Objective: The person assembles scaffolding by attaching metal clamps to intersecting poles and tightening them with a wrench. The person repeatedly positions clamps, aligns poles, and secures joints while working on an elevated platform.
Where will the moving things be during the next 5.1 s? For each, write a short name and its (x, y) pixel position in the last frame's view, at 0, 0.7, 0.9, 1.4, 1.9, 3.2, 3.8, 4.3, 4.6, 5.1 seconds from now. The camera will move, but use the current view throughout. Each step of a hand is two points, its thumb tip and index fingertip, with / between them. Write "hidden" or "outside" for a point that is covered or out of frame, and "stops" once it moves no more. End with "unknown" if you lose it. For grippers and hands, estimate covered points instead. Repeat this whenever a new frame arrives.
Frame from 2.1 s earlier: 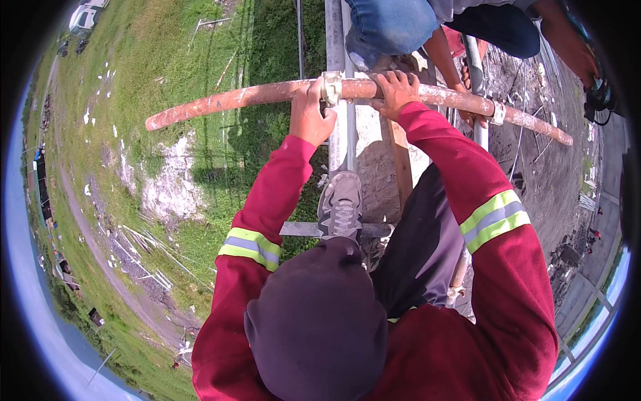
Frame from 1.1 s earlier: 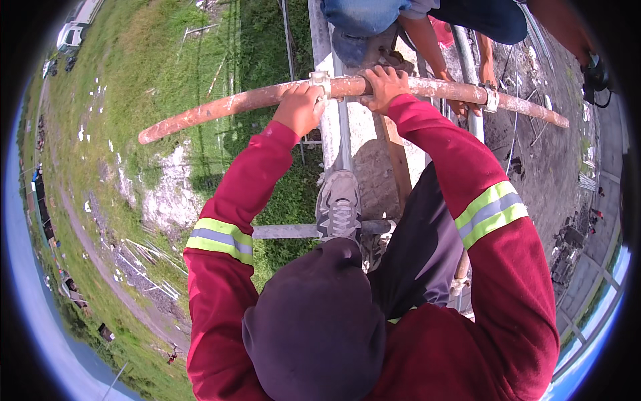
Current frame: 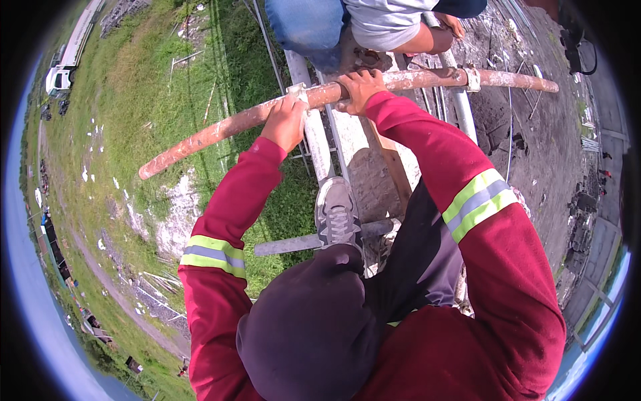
rusty scaffold pipe: (327, 93) (346, 88) (335, 92) (332, 91) (342, 84) (340, 93) (340, 93) (367, 87) (369, 83) (411, 82)
metal scaffold clamp: (297, 98) (299, 98) (298, 99) (297, 102) (325, 89) (312, 98) (297, 100) stops
left hand: (308, 116)/(302, 104) (292, 119)/(296, 109) (299, 115)/(294, 108) (296, 116)/(297, 110) (310, 105)/(318, 105) (304, 110)/(313, 103) (266, 129)/(279, 125) (255, 102)/(277, 102) (248, 116)/(259, 112) (276, 125)/(276, 111)
right hand: (342, 108)/(341, 79) (336, 109)/(334, 79) (339, 109)/(336, 79) (347, 108)/(342, 76) (347, 97)/(345, 73) (307, 110)/(318, 105) (404, 142)/(403, 123) (458, 190)/(457, 187) (433, 230)/(433, 226) (429, 209)/(433, 202)

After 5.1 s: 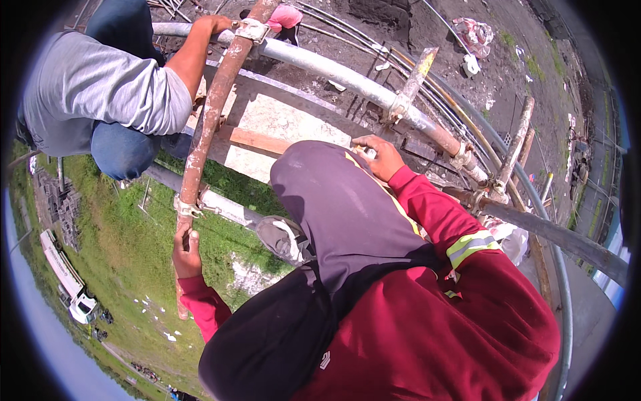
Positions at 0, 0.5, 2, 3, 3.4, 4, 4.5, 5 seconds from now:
rusty scaffold pipe: (213, 108) (205, 152) (174, 185) (190, 174) stops
left hand: (194, 235)/(186, 225) (190, 212)/(187, 212) (184, 234)/(177, 235) (214, 201)/(216, 205) (230, 216)/(225, 220) (265, 194)/(266, 197) (361, 185)/(362, 186) (336, 223)/(321, 239)
right hand: (356, 155)/(356, 143) (308, 69)/(320, 50) (312, 59)/(316, 38) (194, 201)/(187, 201) (210, 200)/(196, 209) (207, 199)/(197, 198) (204, 197)/(193, 193) (199, 194)/(187, 188)

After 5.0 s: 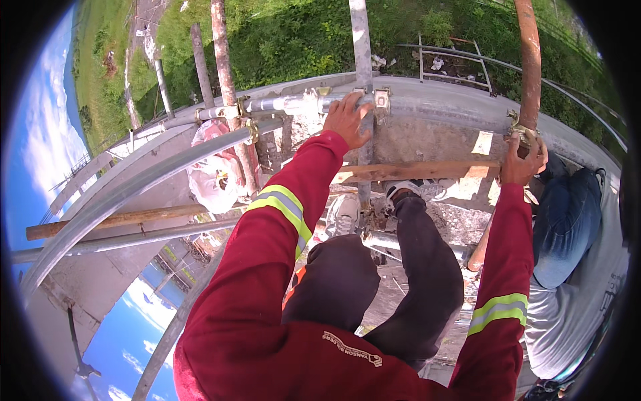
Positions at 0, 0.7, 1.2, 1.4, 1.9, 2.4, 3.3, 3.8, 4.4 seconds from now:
metal scaffold clamp: (523, 134) (530, 134) (530, 131) (534, 130) (535, 129) (537, 131) (528, 136) stops
wooden plank: (401, 171) (401, 171) (401, 171) (385, 170) (380, 172) (367, 148) (391, 162) stops
left hand: (365, 129)/(370, 106) (379, 111)/(375, 89) (368, 154)/(375, 137) (363, 180)/(370, 155) (360, 183)/(371, 164) (337, 165)/(345, 143) (328, 167)/(340, 144) stops
right hand: (512, 133)/(525, 137) (527, 135)/(540, 134) (530, 127)/(545, 134) (534, 126)/(550, 134) (532, 122)/(552, 132) (535, 122)/(551, 130) (580, 156)/(570, 145) (546, 170)/(542, 169) (489, 222)/(474, 194)

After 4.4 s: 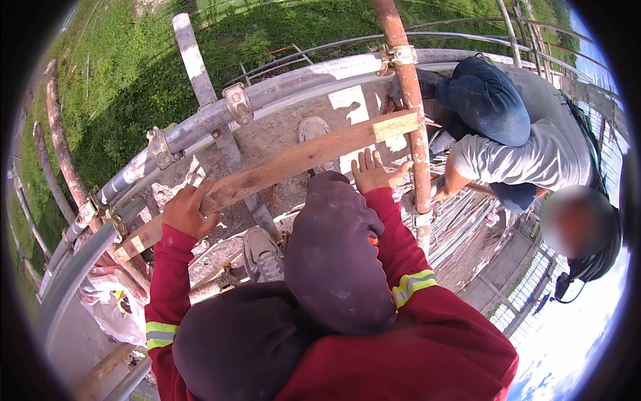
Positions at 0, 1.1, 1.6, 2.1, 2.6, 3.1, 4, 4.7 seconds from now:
wooden plank: (270, 170) (242, 172) (251, 158) (257, 166) (264, 158) (263, 158) (241, 171) (250, 161)
left hand: (210, 214)/(209, 182) (219, 203)/(215, 173) (94, 277)/(90, 284) (136, 257)/(142, 256) (124, 233)/(130, 220) (125, 233)/(133, 220) (137, 235)/(154, 223) (144, 231)/(153, 227)
right hand: (410, 159)/(376, 149) (399, 91)/(383, 92) (401, 92)/(385, 97) (393, 97)/(381, 103) (391, 100)/(371, 100) (394, 130)/(380, 119) (349, 108)/(346, 107) (377, 103)/(377, 100)

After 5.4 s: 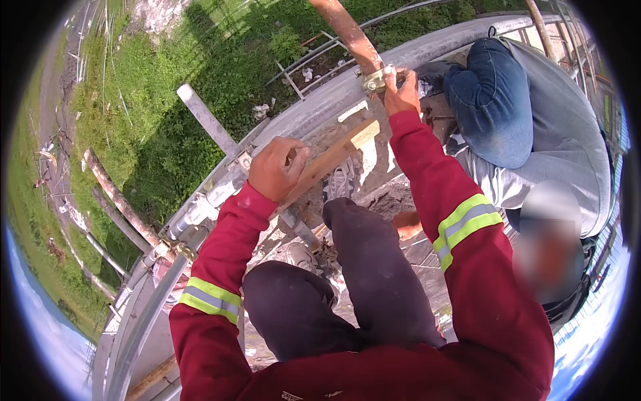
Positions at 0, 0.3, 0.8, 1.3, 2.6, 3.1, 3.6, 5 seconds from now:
left hand: (292, 163)/(286, 156) (362, 103)/(360, 89) (354, 103)/(348, 91) (352, 104)/(366, 95) (366, 163)/(383, 165) (358, 191)/(370, 195) (367, 193)/(374, 193) (334, 91)/(337, 93)
right hand: (386, 71)/(399, 73) (373, 77)/(387, 78) (367, 80)/(382, 78) (367, 83)/(381, 83) (399, 85)/(415, 81) (285, 337)/(294, 324) (302, 350)/(314, 346) (382, 68)/(382, 94)

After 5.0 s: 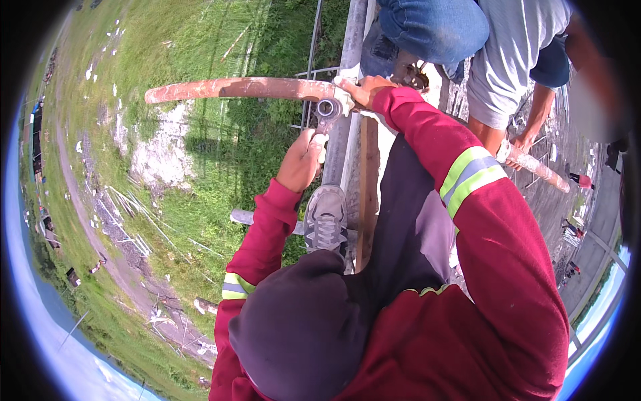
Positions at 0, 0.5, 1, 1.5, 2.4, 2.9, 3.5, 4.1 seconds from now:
ratchet wrench: (320, 132) (332, 131) (311, 104) (323, 135) (314, 97) (324, 136) (329, 137) (311, 110)
left hand: (320, 139)/(326, 137) (331, 138)/(335, 141) (319, 104)/(300, 91) (330, 138)/(313, 149) (315, 107)/(299, 93) (330, 139)/(313, 145) (336, 138)/(319, 151) (313, 119)/(296, 116)
right hand: (337, 83)/(363, 96) (333, 79)/(359, 93) (340, 75)/(364, 90) (343, 79)/(368, 86) (345, 84)/(369, 88) (345, 84)/(369, 86) (341, 91)/(371, 89) (341, 84)/(368, 82)

